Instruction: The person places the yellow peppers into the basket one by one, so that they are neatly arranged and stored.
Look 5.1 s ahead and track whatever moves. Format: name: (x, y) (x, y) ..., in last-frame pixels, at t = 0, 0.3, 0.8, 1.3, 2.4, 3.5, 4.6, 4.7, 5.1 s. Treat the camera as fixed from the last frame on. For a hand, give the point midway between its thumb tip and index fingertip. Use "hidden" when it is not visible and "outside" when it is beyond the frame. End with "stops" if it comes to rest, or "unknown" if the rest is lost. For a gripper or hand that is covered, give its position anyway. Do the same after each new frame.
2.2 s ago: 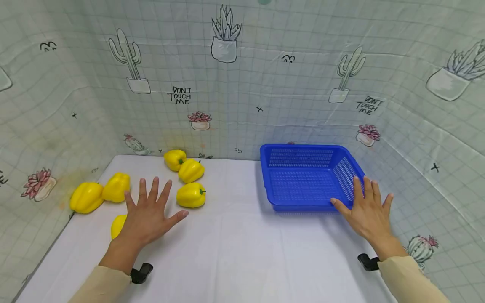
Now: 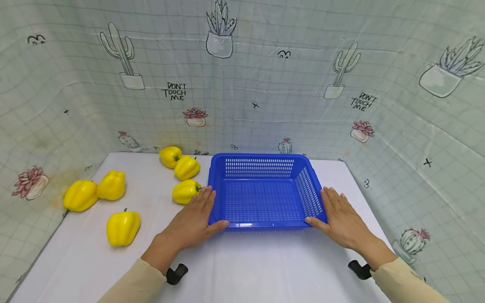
left hand: (223, 205) (223, 205) (223, 206) (222, 208) (190, 195) (188, 187) (188, 193) stops

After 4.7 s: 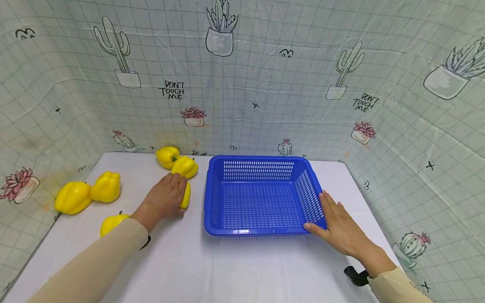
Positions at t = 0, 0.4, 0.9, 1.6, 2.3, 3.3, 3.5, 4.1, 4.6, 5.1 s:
yellow bell pepper: (185, 194) (184, 194) (182, 192) (187, 177) (223, 167) (263, 169) (272, 171) (286, 178) (289, 183) (290, 185)
left hand: (186, 195) (186, 194) (182, 193) (188, 178) (224, 168) (261, 170) (270, 172) (284, 178) (288, 182) (291, 184)

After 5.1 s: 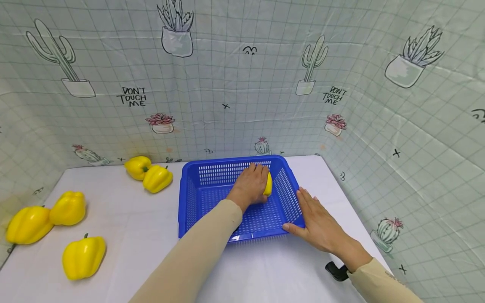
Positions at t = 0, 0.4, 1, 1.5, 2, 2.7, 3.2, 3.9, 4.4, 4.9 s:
yellow bell pepper: (158, 178) (158, 178) (158, 178) (158, 178) (158, 178) (158, 178) (159, 181) (162, 186) (167, 192) (159, 186)
left hand: (268, 184) (269, 184) (270, 184) (272, 183) (267, 172) (173, 167) (161, 176) (166, 184) (171, 190) (163, 184)

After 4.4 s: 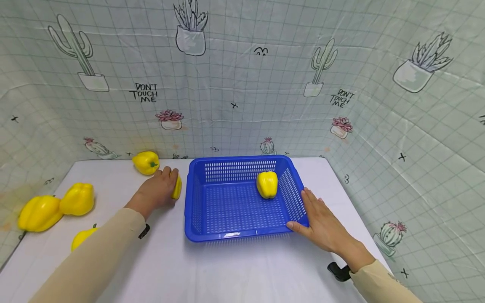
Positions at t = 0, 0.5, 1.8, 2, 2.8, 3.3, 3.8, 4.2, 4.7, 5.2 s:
yellow bell pepper: (176, 187) (168, 181) (198, 162) (213, 164) (249, 178) (250, 184) (247, 186) stops
left hand: (178, 187) (170, 180) (201, 162) (216, 163) (250, 178) (251, 182) stops

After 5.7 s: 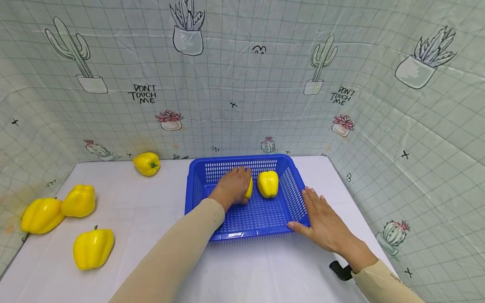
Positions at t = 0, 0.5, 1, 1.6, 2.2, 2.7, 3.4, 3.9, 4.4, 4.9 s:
yellow bell pepper: (94, 248) (94, 248) (94, 248) (94, 248) (94, 248) (94, 248) (93, 244) (104, 232) (116, 226) (124, 217)
left hand: (251, 186) (256, 180) (246, 158) (197, 177) (124, 222) (106, 248) (103, 243) (112, 232) (124, 225) (131, 215)

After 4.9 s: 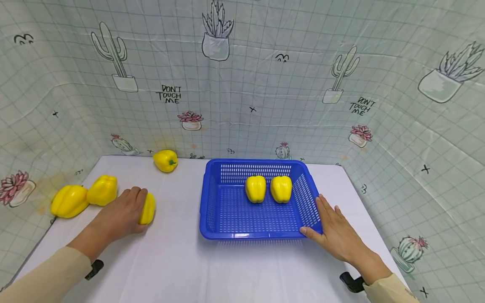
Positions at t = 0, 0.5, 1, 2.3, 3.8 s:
yellow bell pepper: (147, 209) (154, 201) (161, 189) (222, 177) (233, 189)
left hand: (150, 208) (156, 201) (164, 190) (224, 177) (236, 187)

